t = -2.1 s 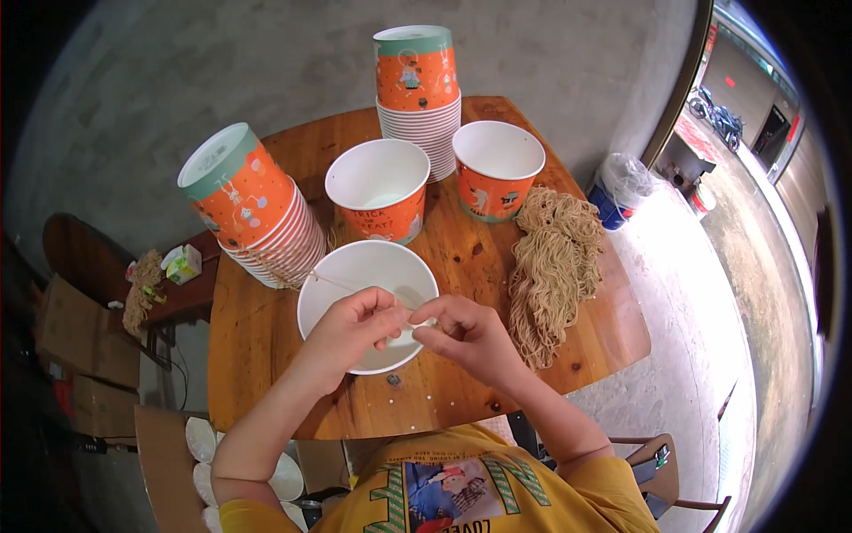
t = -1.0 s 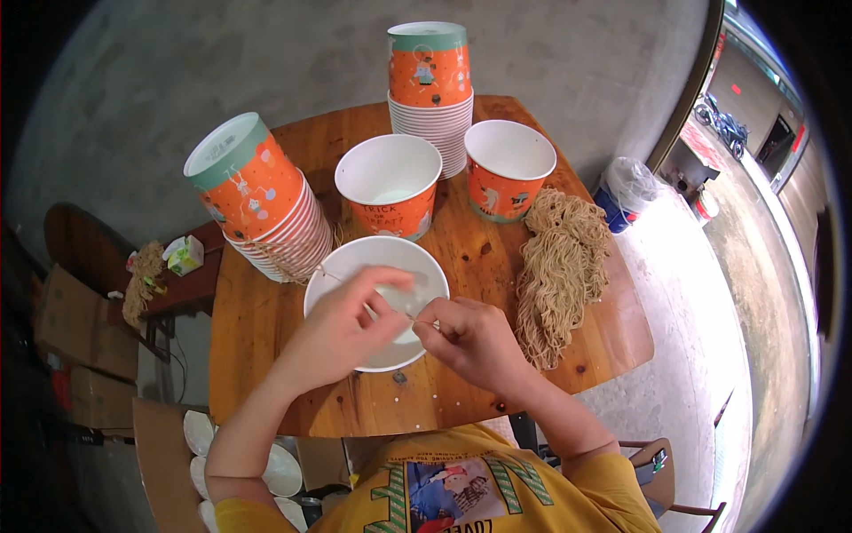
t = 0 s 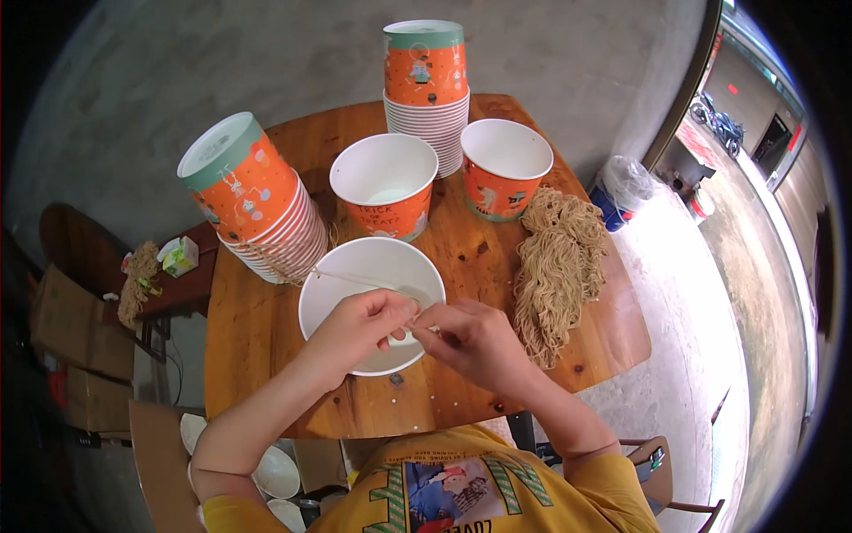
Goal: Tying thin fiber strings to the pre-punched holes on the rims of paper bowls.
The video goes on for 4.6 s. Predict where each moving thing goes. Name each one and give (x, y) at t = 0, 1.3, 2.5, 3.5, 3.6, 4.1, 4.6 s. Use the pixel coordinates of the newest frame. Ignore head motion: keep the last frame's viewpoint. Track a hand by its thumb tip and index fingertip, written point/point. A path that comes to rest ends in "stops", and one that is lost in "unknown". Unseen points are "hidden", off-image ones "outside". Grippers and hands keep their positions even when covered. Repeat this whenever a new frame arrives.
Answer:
thin tan fiber string: (403, 317) (402, 291) (381, 289) (354, 292) (357, 292) (366, 292) (366, 295)
left hand: (410, 307)/(414, 322) (438, 333)/(441, 329) (435, 305)/(436, 313) (442, 315)/(441, 326) (443, 314)/(442, 325) (441, 318)/(444, 319) (436, 332)/(432, 308)
right hand: (424, 333)/(424, 326) (420, 289)/(413, 285) (468, 325)/(476, 322) (459, 337)/(468, 321) (452, 345)/(462, 335) (435, 348)/(443, 345) (458, 322)/(453, 293)

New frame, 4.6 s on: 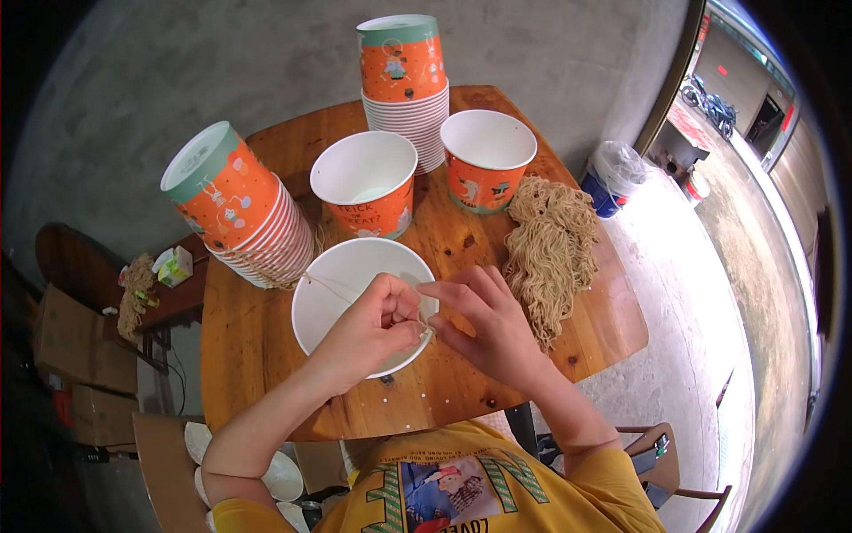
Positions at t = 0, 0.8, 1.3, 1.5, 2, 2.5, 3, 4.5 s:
thin tan fiber string: (346, 297) (346, 293) (348, 286) (348, 288) (363, 291) (361, 293) (359, 293) (353, 282)
left hand: (419, 331)/(414, 307) (421, 331)/(415, 285) (417, 327)/(411, 285) (416, 327)/(415, 299) (415, 327)/(407, 321) (412, 326)/(402, 320) (415, 324)/(404, 314) (419, 319)/(402, 289)
right hand: (441, 319)/(432, 290) (442, 331)/(441, 319) (431, 330)/(434, 320) (431, 328)/(435, 319) (429, 326)/(436, 320) (430, 328)/(435, 320) (432, 327)/(437, 320) (441, 324)/(434, 312)

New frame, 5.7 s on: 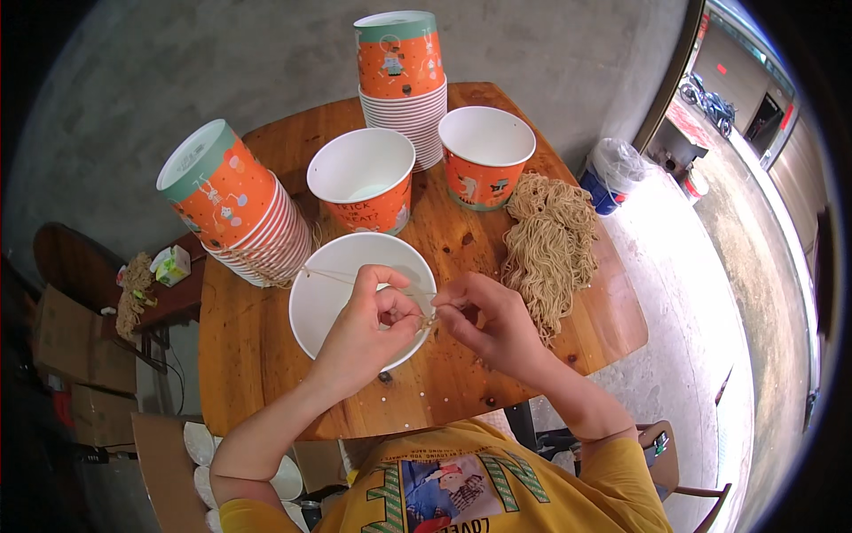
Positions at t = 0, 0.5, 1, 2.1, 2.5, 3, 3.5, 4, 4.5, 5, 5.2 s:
orange paper bowl: (362, 301) (362, 301) (362, 301) (364, 294) (365, 287) (385, 285) (416, 281) (419, 279) (353, 275) (197, 181) (167, 158)
thin tan fiber string: (354, 281) (356, 283) (366, 286) (417, 330) (390, 306) (394, 321) (417, 328) (453, 272) (357, 178) (264, 169) (228, 167)
left hand: (419, 320)/(402, 289) (420, 325)/(407, 292) (421, 334)/(420, 306) (405, 322)/(408, 313) (358, 351)/(354, 342) (397, 375)/(405, 373) (382, 349)/(389, 354) (365, 340)/(366, 335) (333, 410)/(271, 284) (201, 278)/(83, 205) (169, 200)/(88, 156)
right hand: (443, 326)/(443, 306) (439, 325)/(440, 317) (442, 322)/(442, 322) (435, 354)/(439, 354) (411, 383)/(417, 371) (417, 412)/(407, 396) (415, 427)/(402, 421) (457, 373)/(439, 343) (457, 225)/(457, 237) (309, 118)/(295, 121) (277, 100)/(258, 95)

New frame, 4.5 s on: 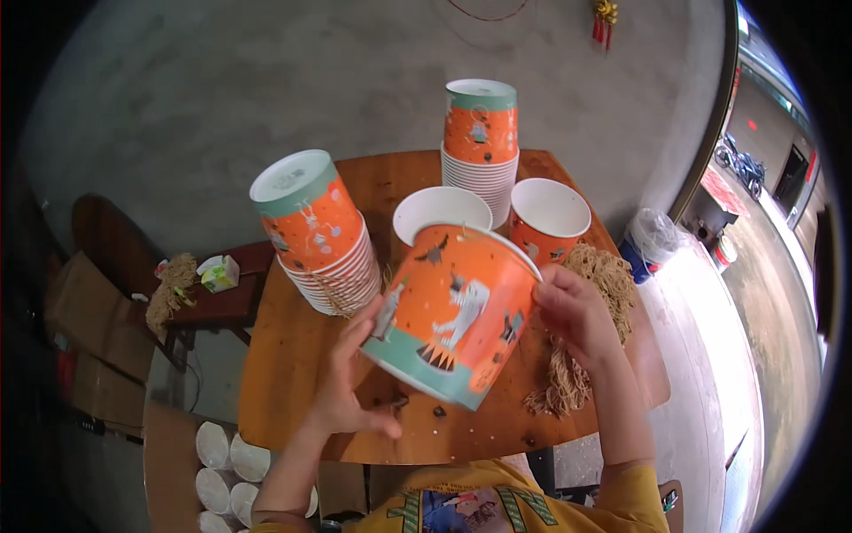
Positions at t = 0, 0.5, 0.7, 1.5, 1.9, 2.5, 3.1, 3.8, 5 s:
orange paper bowl: (450, 314) (320, 205) (285, 175) (298, 197) (305, 213) stops
orange paper bowl: (442, 216) (442, 216) (442, 216) (442, 216) (442, 216) (441, 235) (441, 295) stops
thin tan fiber string: (461, 235) (386, 211) (354, 202) (326, 266) (331, 277) hidden hidden hidden hidden
thin tan fiber string: hidden hidden hidden hidden hidden hidden hidden (501, 394) (486, 380)
left hand: (407, 429)/(374, 311) (316, 293)/(194, 190) (285, 215)/(197, 145) (292, 207)/(237, 157) (296, 229)/(247, 178) (395, 249)/(404, 236) (473, 338)/(480, 310) (494, 396)/(498, 376) (448, 401)/(456, 407)
right hand: (533, 284)/(532, 294) (425, 176)/(409, 175) (404, 154)/(382, 144) (347, 226)/(336, 207) (355, 258)/(343, 242) (566, 291)/(560, 287) (573, 305)/(571, 301) (514, 384)/(512, 375) (530, 358)/(532, 354)

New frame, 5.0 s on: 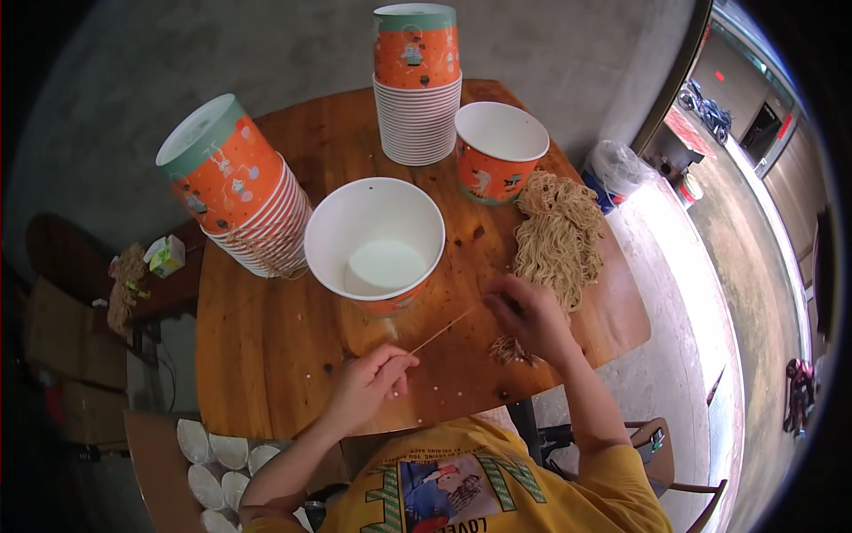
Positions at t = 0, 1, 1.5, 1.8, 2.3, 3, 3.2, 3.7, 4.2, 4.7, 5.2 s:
orange paper bowl: (375, 245) (376, 245) (362, 254) (364, 256) (362, 260) (361, 255) (363, 260) (372, 264) stops
thin tan fiber string: (442, 330) (393, 320) (409, 311) (404, 319) (410, 304) (400, 281) (410, 277) (411, 274) (434, 286) (414, 308) (427, 295)
left hand: (403, 359)/(413, 364) (356, 310)/(347, 293) (386, 315)/(385, 301) (391, 315)/(391, 298) (395, 295)/(398, 292) (402, 285)/(407, 253) (407, 292)/(411, 257) (418, 280)/(419, 281) (424, 286)/(424, 296) (422, 287)/(425, 291) (415, 294)/(420, 284)
right hand: (490, 301)/(492, 296) (399, 330)/(407, 326) (412, 318)/(433, 310) (410, 314)/(430, 306) (410, 310)/(425, 304) (408, 286)/(413, 285) (417, 280)/(418, 282) (424, 254)/(414, 267) (446, 288)/(451, 283) (418, 312)/(423, 309) (436, 307)/(438, 294)

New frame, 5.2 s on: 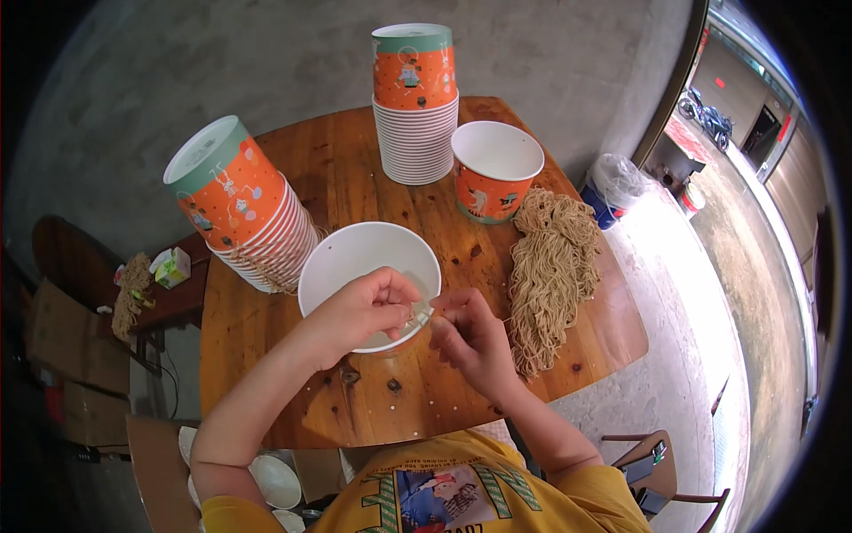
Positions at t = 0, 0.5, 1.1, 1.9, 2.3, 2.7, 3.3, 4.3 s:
left hand: (410, 312)/(416, 303) (412, 312)/(410, 302) (411, 319)/(414, 303) (405, 315)/(413, 293) (404, 320)/(400, 312) (407, 316)/(399, 313) (406, 317)/(407, 311) (402, 315)/(407, 297)

